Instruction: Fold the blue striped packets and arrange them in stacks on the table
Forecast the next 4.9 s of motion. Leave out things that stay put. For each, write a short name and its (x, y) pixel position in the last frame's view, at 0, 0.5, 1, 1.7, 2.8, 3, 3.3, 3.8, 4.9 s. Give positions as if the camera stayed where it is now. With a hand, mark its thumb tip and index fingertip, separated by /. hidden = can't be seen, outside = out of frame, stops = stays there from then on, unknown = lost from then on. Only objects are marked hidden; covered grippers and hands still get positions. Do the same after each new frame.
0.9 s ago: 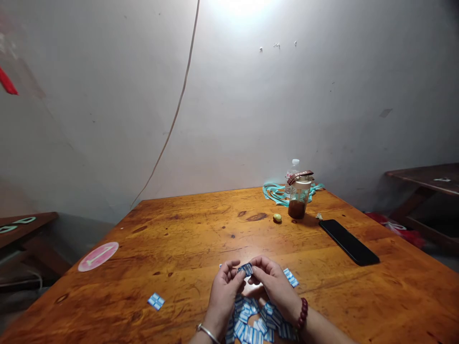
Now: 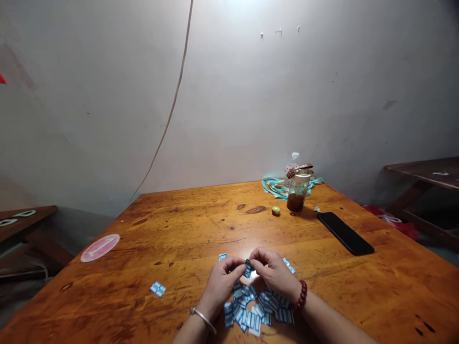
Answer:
small stack of blue striped packets: (247, 268) (223, 253) (224, 252) (234, 267) (227, 254) (228, 254) (229, 254) (232, 257) (242, 268)
blue striped packet: hidden hidden hidden hidden hidden hidden (246, 299) (247, 267) hidden
left hand: (248, 266)/(250, 265) (225, 251)/(225, 252) (225, 251)/(225, 254) (238, 260)/(236, 264) (228, 253)/(230, 255) (227, 252)/(229, 254) (228, 253)/(231, 255) (232, 254)/(234, 258) (242, 262)/(242, 268)
right hand: (251, 261)/(251, 267) (267, 275)/(263, 268) (241, 288)/(237, 282) (239, 261)/(238, 266) (247, 278)/(243, 274) (250, 314)/(243, 298) (253, 304)/(246, 294) (249, 269)/(249, 270) (244, 263)/(243, 260)

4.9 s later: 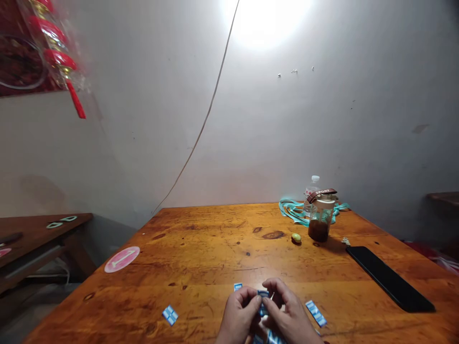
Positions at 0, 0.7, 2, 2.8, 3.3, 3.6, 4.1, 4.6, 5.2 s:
left hand: (263, 295)/(262, 303) (260, 293)/(261, 300) (260, 291)/(259, 299) (264, 295)/(267, 297) (262, 292)/(261, 299) (265, 298)/(265, 306) (266, 297)/(268, 301) (262, 295)/(264, 301) (263, 294)/(264, 287)
right hand: (265, 297)/(264, 294) (266, 291)/(268, 290) (267, 295)/(269, 291) (272, 298)/(273, 296) (268, 294)/(271, 295) (266, 293)/(270, 296) (267, 294)/(271, 297) (266, 293)/(267, 295) (268, 290)/(272, 297)

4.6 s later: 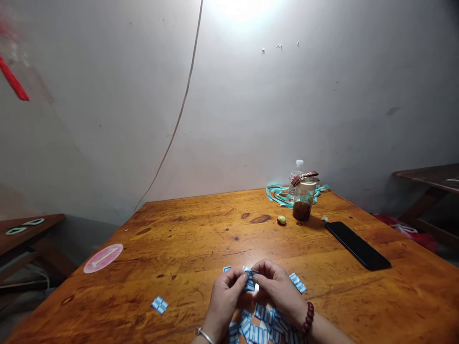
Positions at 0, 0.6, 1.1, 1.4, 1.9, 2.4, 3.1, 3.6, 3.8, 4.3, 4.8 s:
small stack of blue striped packets: (250, 281) (252, 278) (255, 273) (259, 267) (258, 270) (260, 266) (253, 278) (254, 276) (251, 281) stops
blue striped packet: hidden (231, 260) (233, 253) (232, 252) (239, 249) (241, 244) (248, 271) (245, 269) hidden hidden hidden
left hand: (248, 276)/(250, 281) (249, 276)/(250, 268) (231, 251)/(234, 251) (228, 255)/(227, 253) (232, 249)/(233, 245) (242, 247)/(244, 247) (252, 273)/(250, 270) (250, 272)/(248, 264) (251, 272)/(251, 273) (250, 276)/(251, 278) (247, 274)/(250, 275)
right hand: (251, 274)/(253, 276) (254, 271)/(258, 277) (259, 268)/(261, 271) (263, 265)/(264, 268) (261, 267)/(262, 270) (264, 263)/(264, 266) (255, 273)/(259, 276) (258, 271)/(261, 274) (256, 274)/(259, 279) stops

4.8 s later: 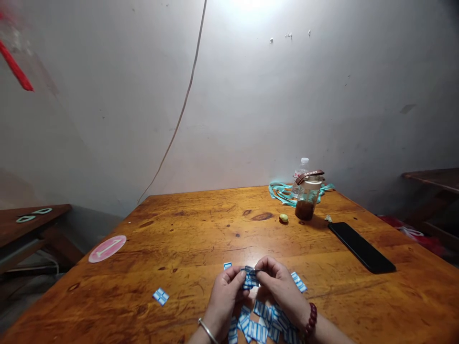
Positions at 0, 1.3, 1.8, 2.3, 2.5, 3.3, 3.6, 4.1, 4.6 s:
small stack of blue striped packets: (250, 278) (251, 281) (253, 285) (229, 259) (235, 264) (245, 274) (249, 274) (246, 274) (250, 278)
blue striped packet: hidden hidden hidden (261, 308) (259, 304) (247, 270) hidden hidden hidden
left hand: (247, 271)/(250, 272) (251, 275)/(256, 274) (252, 278)/(251, 261) (230, 261)/(230, 258) (235, 265)/(235, 264) (247, 272)/(247, 275) (250, 274)/(250, 276) (249, 275)/(248, 274) (253, 279)/(252, 279)
right hand: (256, 271)/(258, 274) (255, 273)/(257, 277) (254, 276)/(256, 278) (273, 325)/(264, 306) (265, 321)/(256, 299) (265, 283)/(251, 284) (260, 278)/(248, 279) (258, 273)/(253, 268) (260, 272)/(258, 278)

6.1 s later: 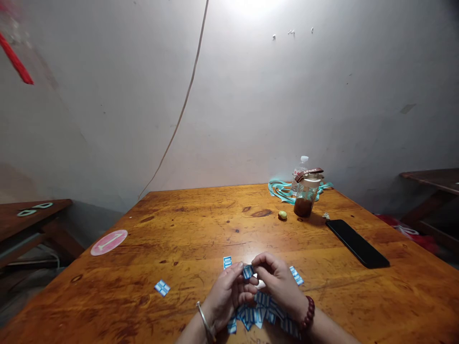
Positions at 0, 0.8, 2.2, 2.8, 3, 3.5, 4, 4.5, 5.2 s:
small stack of blue striped packets: (248, 272) (250, 271) (254, 277) (246, 269) (245, 268) (248, 266) (254, 279) (253, 263) (249, 262)
left hand: (245, 265)/(251, 271) (252, 273)/(254, 264) (254, 273)/(258, 277) (248, 265)/(252, 270) (248, 264)/(251, 267) (247, 265)/(251, 269) (253, 274)/(256, 286) (228, 255)/(230, 250) (227, 254)/(229, 252)
right hand: (257, 266)/(254, 269) (256, 267)/(254, 268) (257, 268)/(251, 271) (252, 270)/(248, 267) (252, 273)/(247, 264) (251, 268)/(250, 266) (255, 269)/(254, 268) (257, 259)/(254, 261) (253, 255)/(249, 256)

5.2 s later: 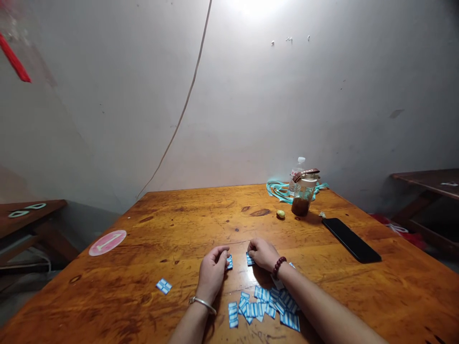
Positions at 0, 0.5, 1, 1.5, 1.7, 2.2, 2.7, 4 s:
blue striped packet: hidden hidden hidden hidden hidden (287, 297) (290, 277) (243, 259)
left hand: (229, 251)/(231, 249) (227, 259)/(230, 255) (226, 255)/(230, 252) (255, 277)/(259, 273) (276, 316)/(281, 304) (259, 271)/(262, 270) (252, 271)/(257, 270) (244, 260)/(244, 263)
right hand: (253, 252)/(249, 253) (254, 252)/(249, 251) (254, 249)/(249, 247) (290, 254)/(283, 252) (292, 275)/(286, 274) (293, 316)/(284, 298) (289, 285)/(294, 291) (250, 261)/(245, 259)

